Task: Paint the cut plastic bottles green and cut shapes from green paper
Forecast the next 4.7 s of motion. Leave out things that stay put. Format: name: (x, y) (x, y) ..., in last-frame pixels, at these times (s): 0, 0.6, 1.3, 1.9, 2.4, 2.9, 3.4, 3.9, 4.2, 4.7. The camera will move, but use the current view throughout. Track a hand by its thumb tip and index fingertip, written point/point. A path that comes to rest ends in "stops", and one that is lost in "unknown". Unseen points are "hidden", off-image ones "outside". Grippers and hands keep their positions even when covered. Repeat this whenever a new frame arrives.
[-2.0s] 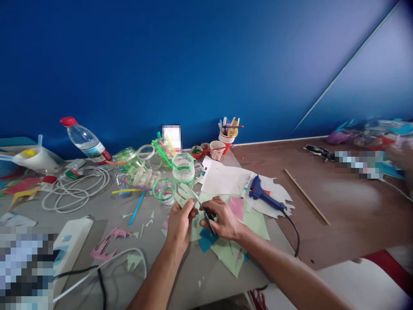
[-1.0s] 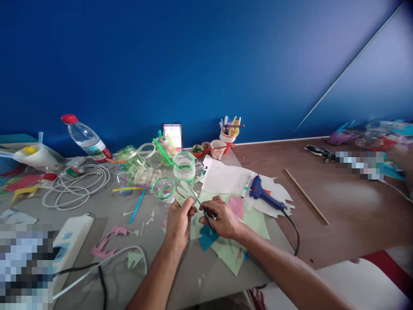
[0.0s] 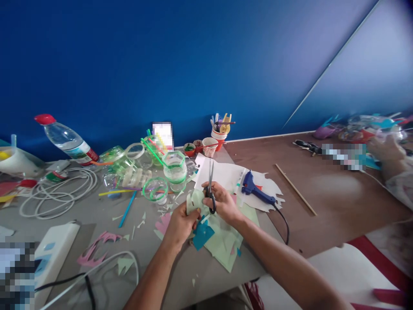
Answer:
black-handled scissors: (210, 189) (207, 193) (212, 204) (204, 207) (205, 196) (203, 209) (196, 208) stops
light green paper cutout: (196, 202) (192, 201) (192, 203) (187, 205) (191, 205) (181, 200) (178, 200) stops
left hand: (203, 208)/(199, 214) (190, 198)/(186, 204) (190, 199)/(186, 202) (184, 195)/(180, 199) (194, 199)/(192, 197) (190, 198)/(186, 197) (187, 195)/(183, 195) (186, 196)/(181, 196) stops
right hand: (202, 201)/(204, 188) (198, 206)/(201, 193) (207, 212)/(202, 206) (200, 216)/(197, 206) (197, 205)/(199, 195) (197, 213)/(196, 205) (193, 220)/(194, 210) (192, 221)/(193, 211) stops

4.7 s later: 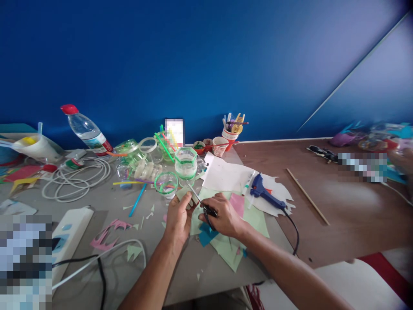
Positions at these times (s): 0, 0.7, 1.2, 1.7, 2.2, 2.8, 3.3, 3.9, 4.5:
black-handled scissors: (201, 204) (207, 209) (205, 212) (203, 210) (203, 209) (202, 207) (201, 207) (221, 192) (221, 185)
light green paper cutout: (185, 194) (187, 193) (186, 194) (185, 193) (184, 193) (183, 194) (182, 193) (190, 196) (196, 197)
right hand: (199, 215)/(199, 209) (200, 213)/(203, 212) (199, 217)/(200, 212) (199, 218)/(201, 215) (199, 219)/(201, 216) (200, 218)/(201, 214) (199, 217)/(202, 216) (219, 202)/(218, 190) (223, 199)/(221, 178)

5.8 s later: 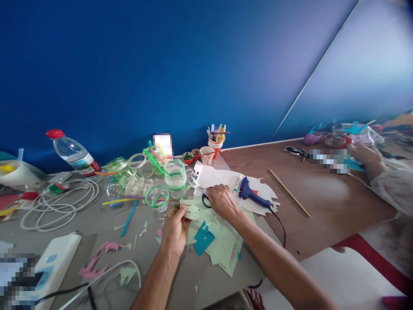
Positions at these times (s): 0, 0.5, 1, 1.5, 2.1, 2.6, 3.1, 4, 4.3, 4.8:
light green paper cutout: (190, 209) (189, 209) (190, 208) (190, 205) (201, 196) (199, 201) (200, 202) (217, 190) (214, 184) (202, 197)
cut bottle top with green rim and white cap: (157, 198) (157, 198) (157, 198) (157, 198) (157, 198) (157, 198) (156, 198) (203, 210) (194, 207) (163, 201)
left hand: (189, 204)/(185, 204) (190, 204)/(186, 205) (189, 203)/(184, 205) (189, 203)/(187, 202) (185, 204)/(181, 202) (161, 211)/(136, 203) (169, 207)/(155, 200) (207, 214)/(205, 208) (190, 211)/(197, 205) (147, 199)/(168, 196)
right hand: (209, 193)/(208, 195) (210, 196)/(209, 195) (215, 192)/(215, 194) (194, 214)/(197, 212) (203, 200)/(205, 202) (202, 204)/(204, 206) (202, 204)/(203, 206) (227, 188)/(225, 188) (220, 185)/(220, 186) (204, 198)/(200, 194)

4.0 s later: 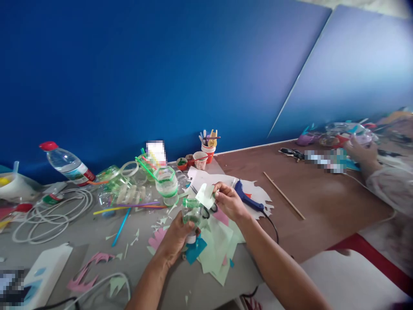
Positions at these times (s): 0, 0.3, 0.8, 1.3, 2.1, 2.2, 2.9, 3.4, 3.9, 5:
light green paper cutout: (206, 195) (204, 189) (193, 203) (181, 246) (182, 250) (183, 251) (162, 226) (159, 238) (159, 244) (154, 249)
cut bottle top with green rim and white cap: (191, 217) (182, 213) (151, 209) (149, 209) (121, 211) (117, 212) (114, 213) (119, 211) (128, 208) (108, 214)
left hand: (195, 221)/(196, 214) (177, 218)/(187, 212) (135, 208)/(158, 203) (136, 208)/(155, 204) (107, 216)/(129, 203) (104, 217)/(125, 205) (103, 218)/(121, 205) (108, 216)/(127, 203) (116, 214)/(136, 202) (99, 219)/(120, 202)
right hand: (215, 194)/(215, 193) (209, 191)/(211, 191) (196, 204)/(192, 200) (187, 231)/(180, 221) (191, 240)/(178, 237) (191, 244)/(178, 241) (170, 230)/(161, 221) (165, 240)/(157, 220) (170, 243)/(168, 239) (166, 250)/(162, 245)

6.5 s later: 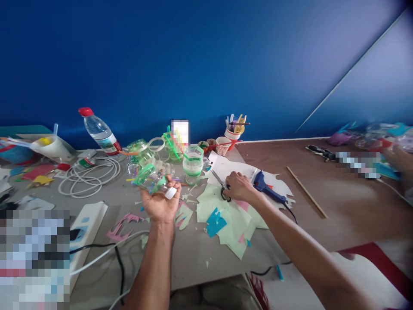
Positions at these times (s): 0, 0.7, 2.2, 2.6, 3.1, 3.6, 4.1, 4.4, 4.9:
black-handled scissors: (223, 186) (201, 204) (175, 204) stops
cut bottle top with green rim and white cap: (153, 178) (160, 179) (202, 193) (199, 192) (200, 192) (197, 189) (192, 188) (196, 188) (218, 195)
red paintbrush: (226, 143) (226, 143) (228, 137) (233, 130) (230, 137) (246, 133) (250, 140) (248, 157) (252, 161)
left hand: (140, 183)/(158, 174) (147, 179)/(167, 171) (185, 194)/(210, 192) (183, 192)/(204, 187) (183, 191)/(205, 187) (181, 190)/(202, 187) (179, 181)/(198, 185) (187, 185)/(201, 186) (221, 205)/(220, 193)
right hand: (227, 191)/(228, 186) (204, 203)/(200, 200) (214, 143)/(214, 143) (220, 132)/(217, 136) (217, 141)/(215, 142) (238, 127)/(233, 134) (264, 142)/(258, 145) (254, 157)/(254, 157) (258, 161)/(256, 161)

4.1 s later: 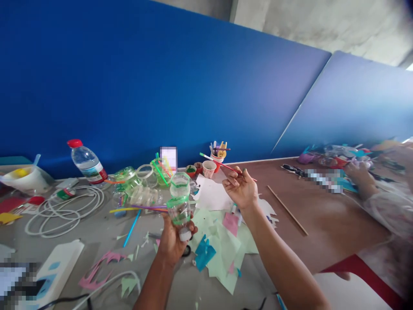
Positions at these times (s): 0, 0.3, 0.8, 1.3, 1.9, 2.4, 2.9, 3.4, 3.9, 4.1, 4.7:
cut bottle top with green rim and white cap: (180, 215) (184, 216) (205, 221) (194, 211) (192, 209) (187, 203) (184, 201) (183, 200) (182, 202) stops
red paintbrush: (228, 168) (228, 184) (232, 187) (233, 191) (237, 197) (232, 201) (232, 203) (230, 202) (231, 198) (231, 198) (232, 201)
left hand: (166, 209)/(186, 212) (175, 213)/(189, 212) (208, 232)/(208, 218) (196, 219)/(197, 218) (197, 226)/(198, 223) (190, 221)/(195, 220) (191, 219)/(190, 215) (190, 219)/(190, 216) (184, 220)/(192, 215) (182, 220)/(194, 215) (191, 224)/(194, 225)
right hand: (242, 168)/(237, 170) (235, 182)/(235, 182) (239, 185)/(237, 185) (236, 192)/(235, 192) (237, 199)/(234, 199) (231, 202)/(225, 205) (224, 205)/(221, 207) (222, 204)/(217, 205) (223, 200)/(220, 200) (222, 199)/(219, 200) (227, 202)/(224, 204)

